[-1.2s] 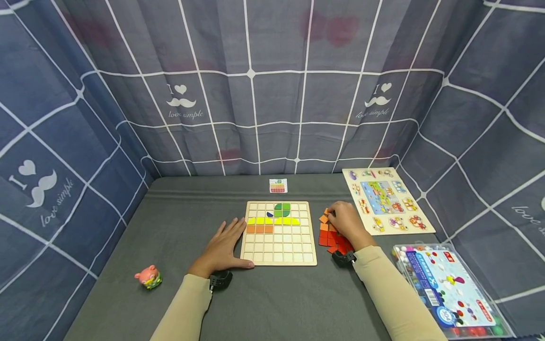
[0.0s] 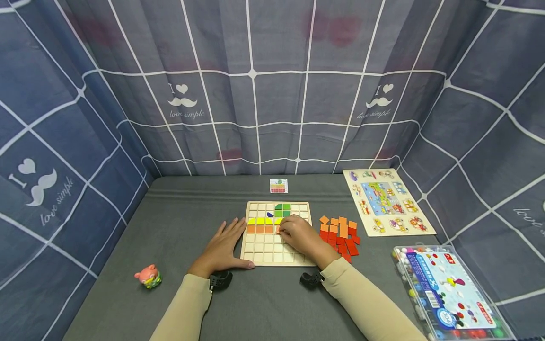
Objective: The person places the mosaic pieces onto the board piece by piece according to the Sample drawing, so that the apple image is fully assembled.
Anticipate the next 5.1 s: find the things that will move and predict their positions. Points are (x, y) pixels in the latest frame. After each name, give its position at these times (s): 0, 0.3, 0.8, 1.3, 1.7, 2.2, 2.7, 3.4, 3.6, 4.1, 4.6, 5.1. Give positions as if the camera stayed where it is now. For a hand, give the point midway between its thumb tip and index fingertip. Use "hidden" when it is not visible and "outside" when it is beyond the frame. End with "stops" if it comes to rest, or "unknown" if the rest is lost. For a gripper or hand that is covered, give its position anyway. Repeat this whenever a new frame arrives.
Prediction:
orange square tile: (324, 220) (324, 220) (324, 220) (322, 219) (322, 220) (315, 220) (290, 229) stops
orange square tile: (324, 227) (324, 227) (324, 227) (324, 227) (324, 227) (324, 227) (324, 227) (324, 227) (324, 227) (324, 229) (324, 228) (304, 229)
right hand: (278, 234) (275, 234) (286, 230) (316, 220) (321, 224) (313, 221) (288, 233) (284, 235) (290, 232) (322, 229) (322, 231) (301, 232)

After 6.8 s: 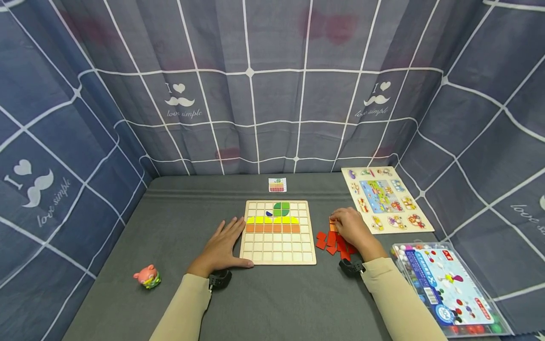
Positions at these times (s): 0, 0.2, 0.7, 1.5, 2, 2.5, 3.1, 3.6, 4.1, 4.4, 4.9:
orange square tile: (332, 221) (332, 220) (320, 220) (258, 236) (250, 236) stops
orange square tile: (333, 228) (333, 228) (333, 228) (333, 228) (333, 228) (333, 228) (332, 227) (333, 227) (310, 228) (283, 234) (260, 236)
right hand: (333, 221) (331, 221) (318, 222) (253, 242) (243, 241) (263, 236) (328, 226) (330, 230) (307, 229) (280, 237) (255, 243)

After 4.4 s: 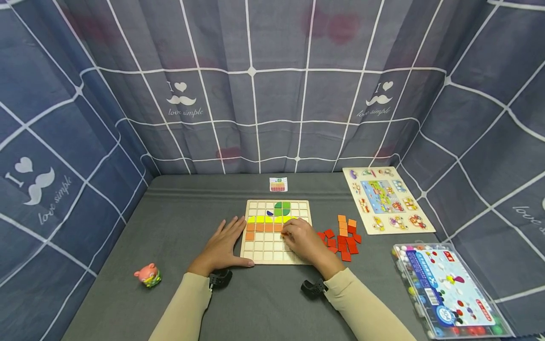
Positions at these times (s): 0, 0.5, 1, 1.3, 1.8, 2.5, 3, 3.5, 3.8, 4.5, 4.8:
orange square tile: (284, 234) (260, 236) stops
orange square tile: (341, 218) (341, 218) (341, 218) (341, 218) (338, 218) (333, 218) (280, 235) (268, 236) stops
right hand: (281, 236) (256, 242) (257, 241) (278, 233) (330, 220) (329, 218) (277, 238) (262, 240) (262, 239) (304, 226) (337, 222)

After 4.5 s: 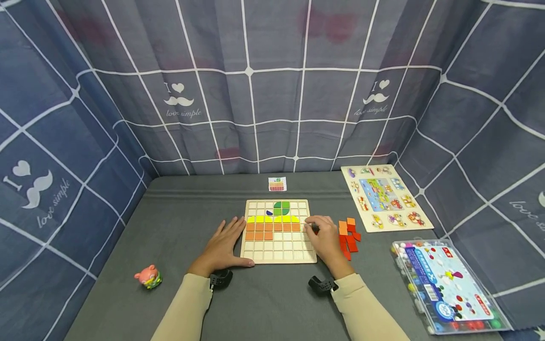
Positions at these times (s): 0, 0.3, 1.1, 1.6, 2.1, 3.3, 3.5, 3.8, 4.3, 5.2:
orange square tile: (351, 222) (350, 221) (348, 219) (316, 224) (277, 235) stops
orange square tile: (342, 224) (342, 224) (342, 224) (342, 224) (342, 224) (339, 223) (338, 223) (338, 224) (324, 225) (286, 235)
right hand: (304, 225) (337, 221) (348, 225) (314, 226) (274, 240) (316, 219) (331, 221) (335, 225) (322, 225) (284, 241)

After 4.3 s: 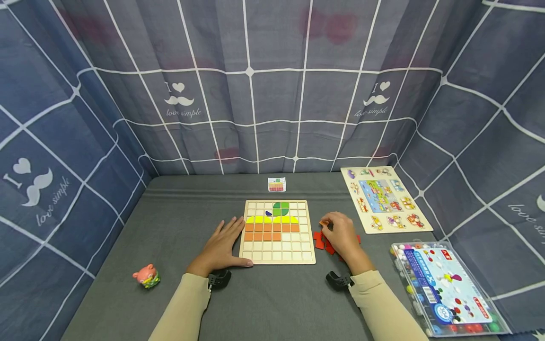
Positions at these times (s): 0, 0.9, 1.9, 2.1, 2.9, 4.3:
orange square tile: (323, 225) (285, 236) stops
orange square tile: (342, 232) (342, 232) (341, 232) (340, 232) (304, 235) (296, 236)
right hand: (321, 226) (283, 241) (339, 236) (339, 235) (305, 237) (313, 230)

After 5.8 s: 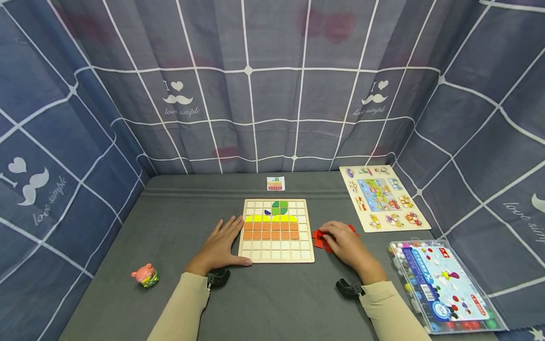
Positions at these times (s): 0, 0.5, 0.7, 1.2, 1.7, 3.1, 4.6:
red square tile: (321, 234) (278, 239) (266, 242) (250, 246) stops
red square tile: (325, 232) (325, 232) (325, 232) (325, 232) (325, 232) (325, 232) (255, 244)
right hand: (320, 235) (275, 240) (262, 244) (245, 249) (242, 247) (323, 234) (253, 251)

